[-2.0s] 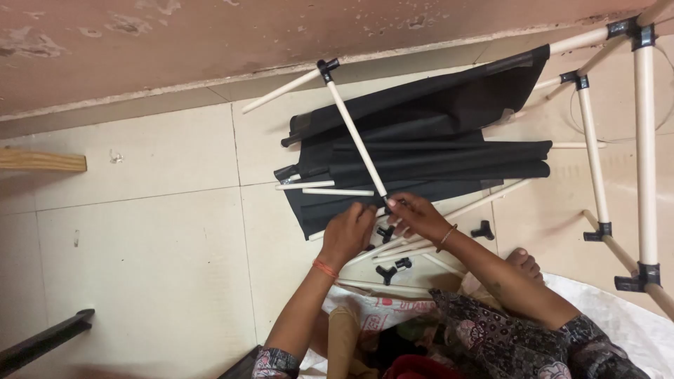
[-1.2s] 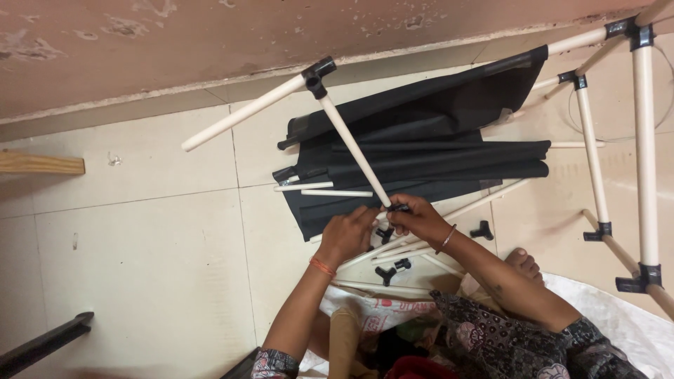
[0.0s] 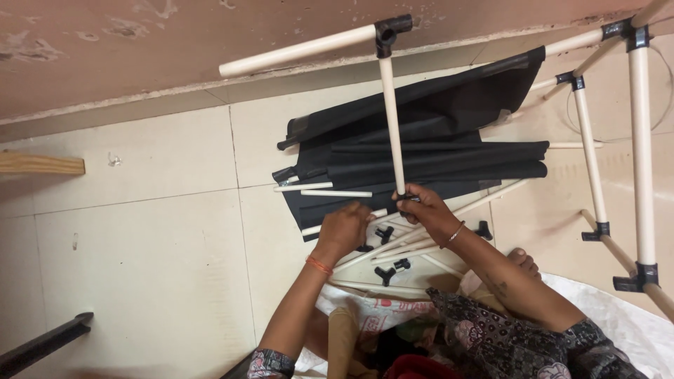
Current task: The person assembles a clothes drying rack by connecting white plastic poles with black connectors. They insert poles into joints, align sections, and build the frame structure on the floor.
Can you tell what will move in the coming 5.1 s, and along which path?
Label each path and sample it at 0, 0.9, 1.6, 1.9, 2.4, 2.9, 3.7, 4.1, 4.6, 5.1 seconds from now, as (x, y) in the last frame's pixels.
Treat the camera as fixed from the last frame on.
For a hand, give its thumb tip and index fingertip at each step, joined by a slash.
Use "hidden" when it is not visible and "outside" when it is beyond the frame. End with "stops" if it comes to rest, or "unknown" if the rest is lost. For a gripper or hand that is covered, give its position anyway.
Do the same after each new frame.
white plastic pole: (344, 222) (357, 235) stops
white plastic pole: (393, 126) (358, 149) (396, 194) (414, 183) (399, 193) stops
white plastic pole: (298, 52) (261, 85) (414, 142) (475, 116) (481, 146) (512, 138) (516, 166) (514, 135) (514, 158) (521, 137)
black plastic connector: (405, 200) (386, 215) (360, 207) (349, 204) (331, 199) (326, 194) (330, 199) (327, 192) (327, 198) (326, 192)
black plastic connector: (390, 33) (334, 70) (469, 183) (491, 169) (467, 186) (473, 191) stops
left hand: (370, 219)/(366, 220) (381, 211)/(385, 200) (348, 214)/(349, 202) (351, 207)/(360, 192) (334, 210)/(346, 196) (333, 200)/(329, 185) (328, 189)/(331, 196) (335, 199)/(325, 176) (323, 186)/(330, 190) (334, 201)/(326, 174)
right hand: (399, 204)/(394, 201) (381, 220)/(374, 215) (440, 163)/(414, 165) (486, 155)/(458, 152) (513, 157)/(489, 143) (478, 155)/(464, 174) (477, 163)/(468, 179) (477, 158)/(468, 177) (476, 159)/(466, 176) (480, 154)/(468, 173)

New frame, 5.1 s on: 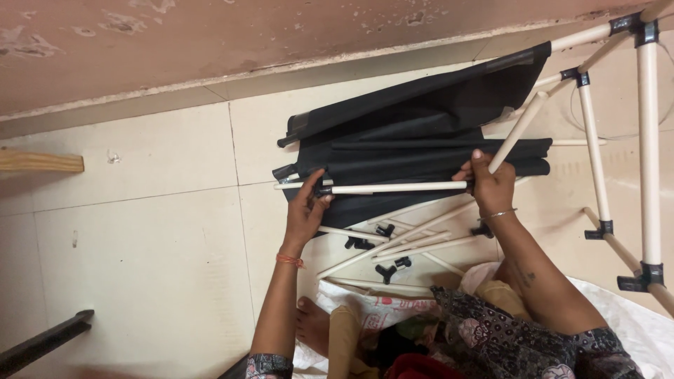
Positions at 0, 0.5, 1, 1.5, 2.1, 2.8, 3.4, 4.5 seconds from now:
white plastic pole: (399, 187) (399, 186) (398, 187) (399, 184) (396, 178) (360, 201) (337, 212) (343, 206)
white plastic pole: (518, 132) (511, 144) (511, 144) (512, 138) (520, 138) (454, 142) (411, 164) (415, 147)
black plastic connector: (322, 188) (326, 191) (326, 192) (323, 183) (339, 211) (358, 215) (380, 220) (380, 220)
black plastic connector: (472, 186) (470, 183) (470, 184) (471, 184) (470, 182) (434, 205) (410, 214) (414, 206)
left hand: (331, 197)/(322, 170) (322, 186)/(330, 185) (323, 184)/(328, 189) (327, 191)/(320, 169) (342, 206)/(334, 204) (384, 226)/(393, 215) (359, 214)/(365, 199) (360, 211)/(364, 201)
right hand: (477, 149)/(465, 168) (474, 152)/(463, 170) (474, 152)/(463, 170) (475, 150)/(464, 169) (478, 149)/(465, 166) (426, 171)/(421, 184) (403, 190)/(398, 209) (409, 189)/(401, 201)

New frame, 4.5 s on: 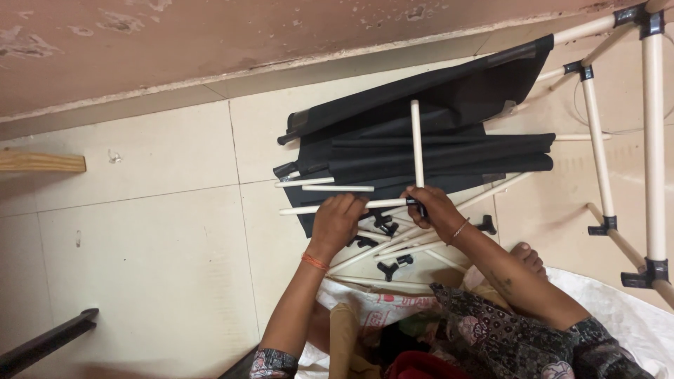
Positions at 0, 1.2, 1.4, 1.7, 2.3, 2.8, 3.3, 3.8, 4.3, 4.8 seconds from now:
white plastic pole: (344, 206) (343, 205) (343, 209) (360, 233) (363, 250) stops
white plastic pole: (417, 145) (421, 148) (451, 135) (432, 141) (367, 190) (358, 196) (358, 194) (350, 192) stops
black plastic connector: (417, 204) (415, 204) (431, 199) (426, 208) (414, 227) (412, 225) (411, 226) (400, 219) stops
left hand: (362, 210)/(366, 201) (357, 208)/(364, 197) (351, 211)/(360, 199) (370, 236)/(377, 227) (363, 195)/(359, 167) (352, 196)/(349, 192) (350, 190)/(349, 185) (346, 189)/(343, 184) (349, 189)/(345, 171) (354, 187)/(348, 182)
right hand: (411, 188)/(404, 200) (409, 197)/(402, 198) (424, 182)/(417, 184) (415, 190)/(410, 192) (400, 204)/(401, 234) (407, 202)/(389, 228) (410, 206)/(391, 230) (398, 211)/(386, 219) (394, 214)/(386, 217) (390, 222)/(386, 215)

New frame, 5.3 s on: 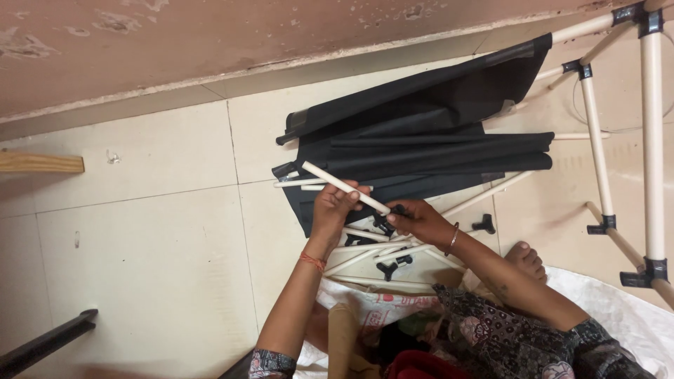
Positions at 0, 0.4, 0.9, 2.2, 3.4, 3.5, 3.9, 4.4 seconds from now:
white plastic pole: (347, 187) (358, 193) (367, 247) stops
black plastic connector: (398, 213) (403, 219) (403, 232) (402, 227) stops
pair of short white poles: (319, 185) (319, 185) (319, 185) (305, 208) (297, 204) (299, 203) (315, 205) (332, 205)
black fabric shelf sheet: (441, 155) (441, 155) (441, 155) (441, 155) (441, 155) (453, 164) (452, 170) (450, 174)
left hand: (357, 192)/(355, 186) (364, 208)/(358, 203) (344, 213)/(345, 199) (298, 217)/(306, 203) (284, 211)/(290, 199) (287, 209)/(296, 199) (307, 211)/(321, 200) (327, 213)/(335, 194)
right hand: (387, 217)/(381, 214) (394, 228)/(393, 216) (406, 245)/(399, 226) (407, 245)/(399, 229) (409, 212)/(405, 191) (421, 197)/(417, 176) (420, 197)/(415, 196) (408, 200)/(401, 198)

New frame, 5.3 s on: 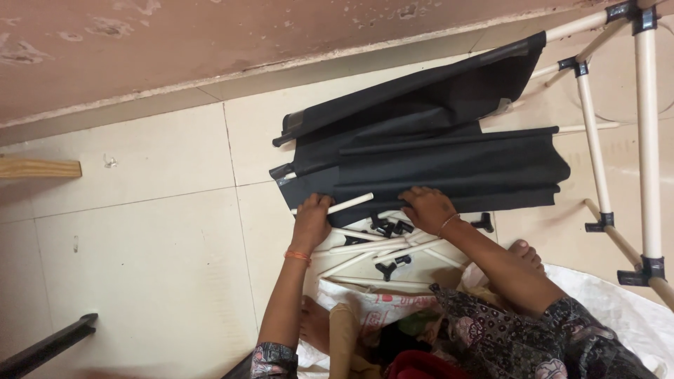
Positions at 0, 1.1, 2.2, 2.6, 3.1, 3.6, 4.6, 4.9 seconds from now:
pair of short white poles: (332, 207) (314, 201) (230, 181) stops
black fabric shelf sheet: (449, 175) (448, 171) (428, 152) (372, 145) (373, 157) stops
white pole rack frame with black fabric: (619, 141) (619, 141) (557, 96) (462, 77) (457, 88) (470, 82) (518, 55) (544, 39)
left hand: (321, 217)/(332, 202) (346, 200)/(344, 190) (331, 139)/(321, 112) (357, 163)/(352, 140) (419, 228)/(428, 183) (441, 229)/(451, 211) (453, 188)/(472, 182) (455, 163)/(472, 156)
right hand: (404, 210)/(403, 197) (501, 125)/(520, 108) (553, 175)/(551, 175) (465, 176)/(460, 166) (447, 175)/(444, 174) (447, 167)/(442, 167) (473, 158)/(461, 143) (473, 160)/(487, 119)

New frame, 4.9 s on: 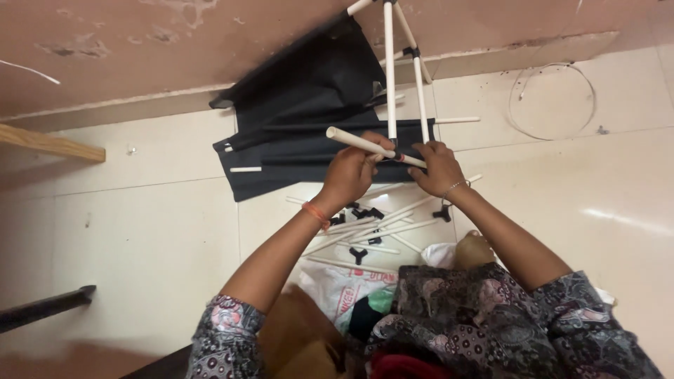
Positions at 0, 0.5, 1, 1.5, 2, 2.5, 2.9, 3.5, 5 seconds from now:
white pole rack frame with black fabric: (405, 84) (386, 75) (380, 76) (380, 107) (381, 112) (384, 114) (390, 111) (387, 113) (396, 122)
left hand: (380, 155)/(389, 151) (375, 140)/(380, 132) (375, 141)/(377, 132) (379, 171)/(378, 162) (378, 175)/(375, 165) (380, 174)/(379, 166) (380, 170)/(380, 162) (379, 170)/(379, 163) (379, 175)/(388, 167)
right hand: (413, 174)/(417, 145) (397, 160)/(400, 145) (378, 150)/(390, 143) (381, 178)/(370, 157) (380, 182)/(370, 160) (387, 189)/(370, 166) (391, 185)/(372, 158) (387, 181)/(370, 161) (370, 196)/(378, 189)

